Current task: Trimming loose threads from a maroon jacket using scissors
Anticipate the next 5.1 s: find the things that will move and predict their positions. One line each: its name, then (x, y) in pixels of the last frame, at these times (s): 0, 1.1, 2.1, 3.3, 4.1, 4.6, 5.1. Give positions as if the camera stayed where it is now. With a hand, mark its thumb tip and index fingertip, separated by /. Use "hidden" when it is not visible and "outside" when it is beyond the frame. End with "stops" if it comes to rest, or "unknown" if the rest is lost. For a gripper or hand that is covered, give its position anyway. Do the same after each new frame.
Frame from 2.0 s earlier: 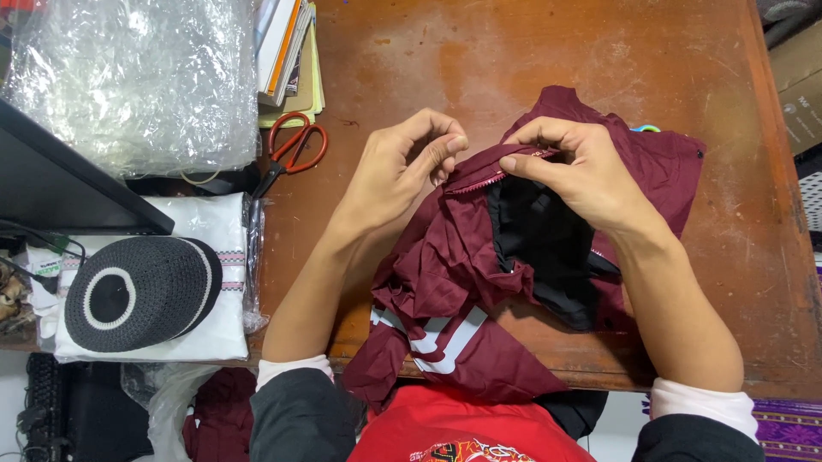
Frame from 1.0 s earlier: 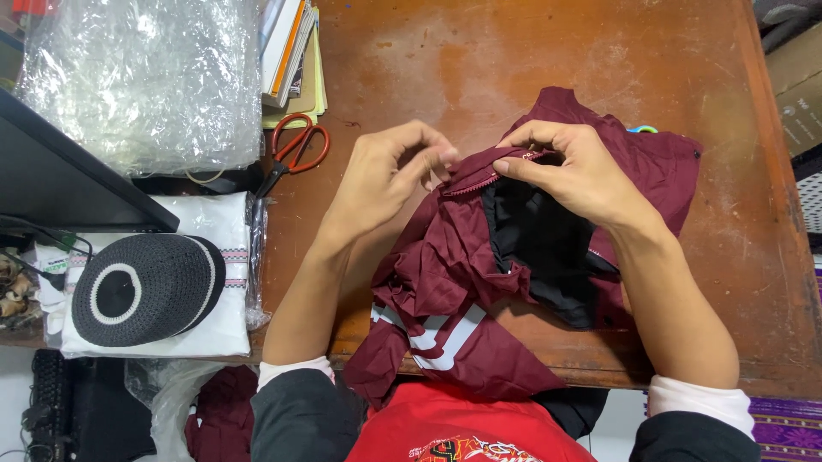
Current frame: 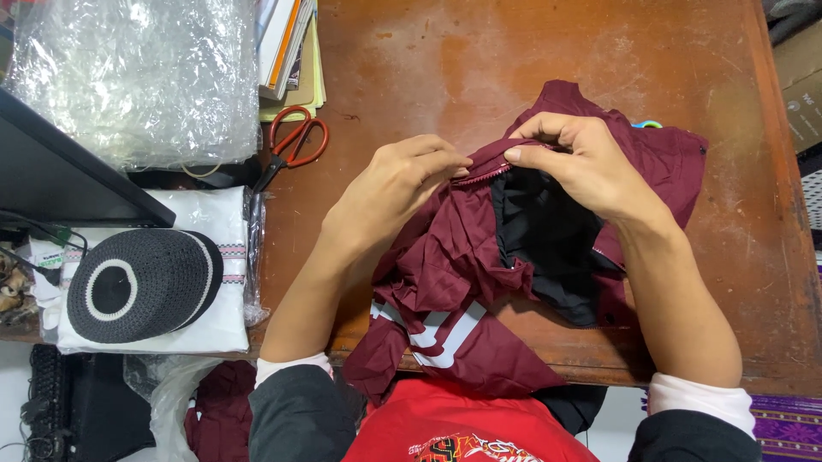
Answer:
maroon jacket: (521, 234) (511, 232) (509, 230) (516, 236) (509, 227) (507, 230) (499, 230)
blue-handled scissors: (646, 124) (646, 124) (646, 124) (646, 124) (643, 126) (652, 124) (544, 185)
left hand: (457, 168)/(470, 172) (393, 154)/(403, 169) (435, 180)/(441, 186) (445, 186)/(448, 186) (440, 187)/(449, 190) (440, 190)/(449, 190) (434, 194)/(445, 194)
right hand: (508, 155)/(503, 149) (494, 166)/(489, 152) (492, 171)/(487, 162) (530, 178)/(522, 173) (654, 127)/(656, 128) (665, 137)/(677, 128) (567, 201)/(572, 178)

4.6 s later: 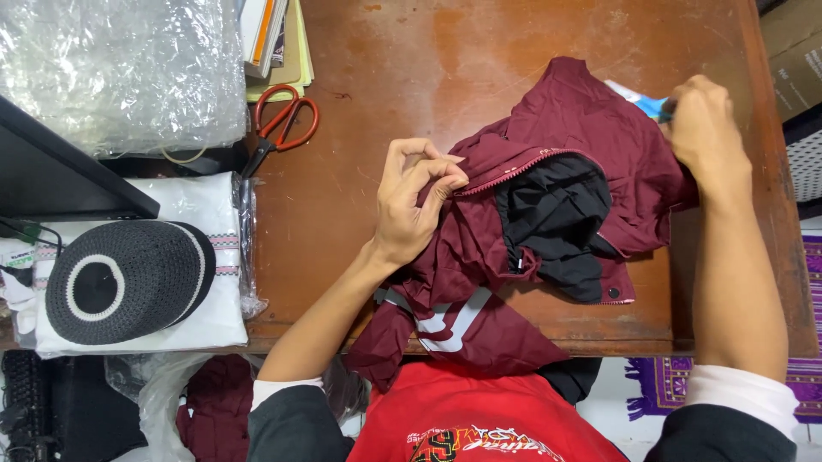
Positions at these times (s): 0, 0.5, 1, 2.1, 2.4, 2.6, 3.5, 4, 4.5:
maroon jacket: (523, 216) (515, 216) (514, 218) (509, 218) (509, 218) (509, 218) (515, 208) (513, 210) (505, 208)
blue-handled scissors: (646, 104) (551, 167) (528, 209) (534, 172) (508, 165) (502, 146) (466, 134) (462, 137) (510, 173)
left hand: (455, 177)/(463, 176) (450, 181)/(459, 180) (456, 185)/(460, 183) (410, 152)/(420, 169) (385, 128)/(383, 125) (370, 128)/(348, 78) (453, 177)/(440, 144) (438, 157)/(441, 157) (432, 159)/(435, 170)
right hand: (660, 118)/(672, 108) (581, 184)/(586, 161) (563, 232)/(576, 215) (556, 198)/(570, 184) (532, 178)/(539, 159) (530, 162)/(533, 144) (466, 166)/(491, 149) (474, 164)/(494, 149) (539, 201)/(559, 170)

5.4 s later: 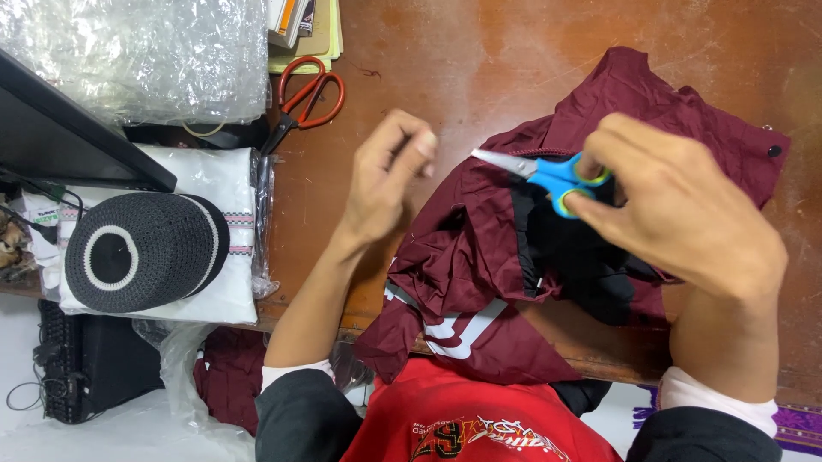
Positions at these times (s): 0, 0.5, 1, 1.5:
blue-handled scissors: (543, 172) (540, 138) (498, 144) (493, 143)
left hand: (428, 141)/(431, 151) (425, 137)/(425, 137) (484, 194)/(472, 183) (469, 174)/(467, 169)
right hand: (571, 196)/(593, 181) (557, 166)/(587, 152) (505, 179)/(543, 162) (504, 176)/(540, 164)

